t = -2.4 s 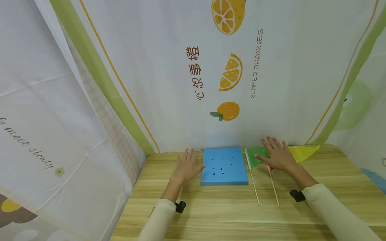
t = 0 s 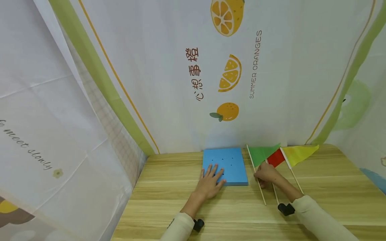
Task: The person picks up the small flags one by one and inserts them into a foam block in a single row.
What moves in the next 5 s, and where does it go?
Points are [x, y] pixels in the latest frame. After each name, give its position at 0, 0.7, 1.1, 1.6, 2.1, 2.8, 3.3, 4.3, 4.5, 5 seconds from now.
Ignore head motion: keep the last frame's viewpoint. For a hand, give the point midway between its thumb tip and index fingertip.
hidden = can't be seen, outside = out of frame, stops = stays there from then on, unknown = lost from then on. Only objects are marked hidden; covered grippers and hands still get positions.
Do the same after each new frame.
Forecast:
green flag on a stick: [257, 157] [258, 143] [259, 132] [254, 125] [251, 119] [249, 116] [246, 115] [233, 113] [231, 113] [224, 113]
right hand: [256, 180] [253, 169] [254, 162] [252, 156] [248, 150] [244, 146] [239, 143] [228, 139] [226, 138] [218, 137]

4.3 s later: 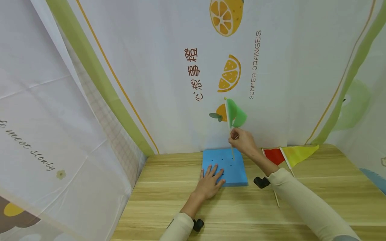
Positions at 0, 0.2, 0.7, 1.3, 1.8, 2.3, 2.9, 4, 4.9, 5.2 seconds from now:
green flag on a stick: [233, 114] [230, 114] [223, 113] [216, 114] [211, 118] [211, 121] [211, 124] [211, 127] [212, 130] [212, 130]
right hand: [228, 139] [225, 138] [217, 137] [210, 137] [206, 140] [206, 142] [206, 144] [206, 147] [214, 148] [222, 147]

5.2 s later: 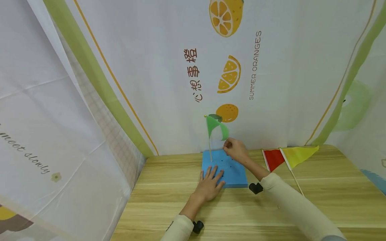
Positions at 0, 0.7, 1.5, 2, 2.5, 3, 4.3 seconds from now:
right hand: [222, 148] [243, 146] [268, 153] [272, 164] [270, 174] [270, 178] [270, 179]

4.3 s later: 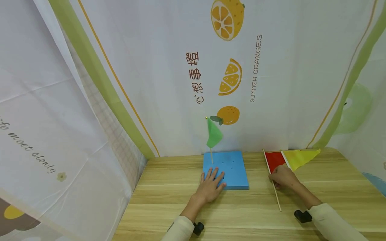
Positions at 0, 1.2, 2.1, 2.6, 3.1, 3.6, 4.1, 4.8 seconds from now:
red flag on a stick: [273, 160] [268, 152] [270, 135] [267, 129] [265, 124] [259, 120] [251, 117] [242, 115]
right hand: [271, 181] [265, 173] [262, 162] [257, 157] [254, 153] [249, 150] [242, 147] [235, 144]

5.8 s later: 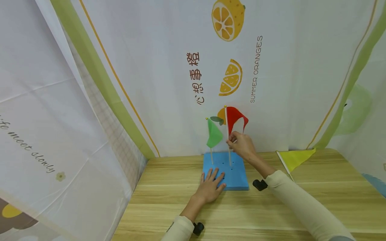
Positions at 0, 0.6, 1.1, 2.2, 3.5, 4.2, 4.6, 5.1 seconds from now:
red flag on a stick: [232, 116] [228, 117] [225, 121] [224, 126] [226, 128] stops
right hand: [225, 142] [221, 141] [219, 144] [218, 148] [227, 159] [246, 160] [257, 160] [272, 162]

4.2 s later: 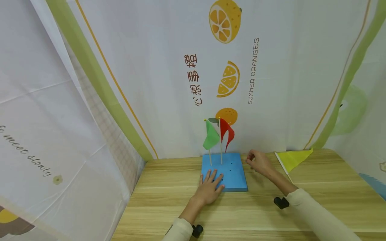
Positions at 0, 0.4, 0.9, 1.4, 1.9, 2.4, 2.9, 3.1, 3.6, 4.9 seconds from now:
yellow flag on a stick: [289, 160] [289, 160] [289, 160] [289, 160] [289, 160] [290, 159] [289, 159] [290, 159] [292, 160] [285, 150]
right hand: [244, 161] [255, 161] [270, 162] [281, 167] [288, 175] [289, 181] [292, 182] [292, 182] [291, 182] [282, 173]

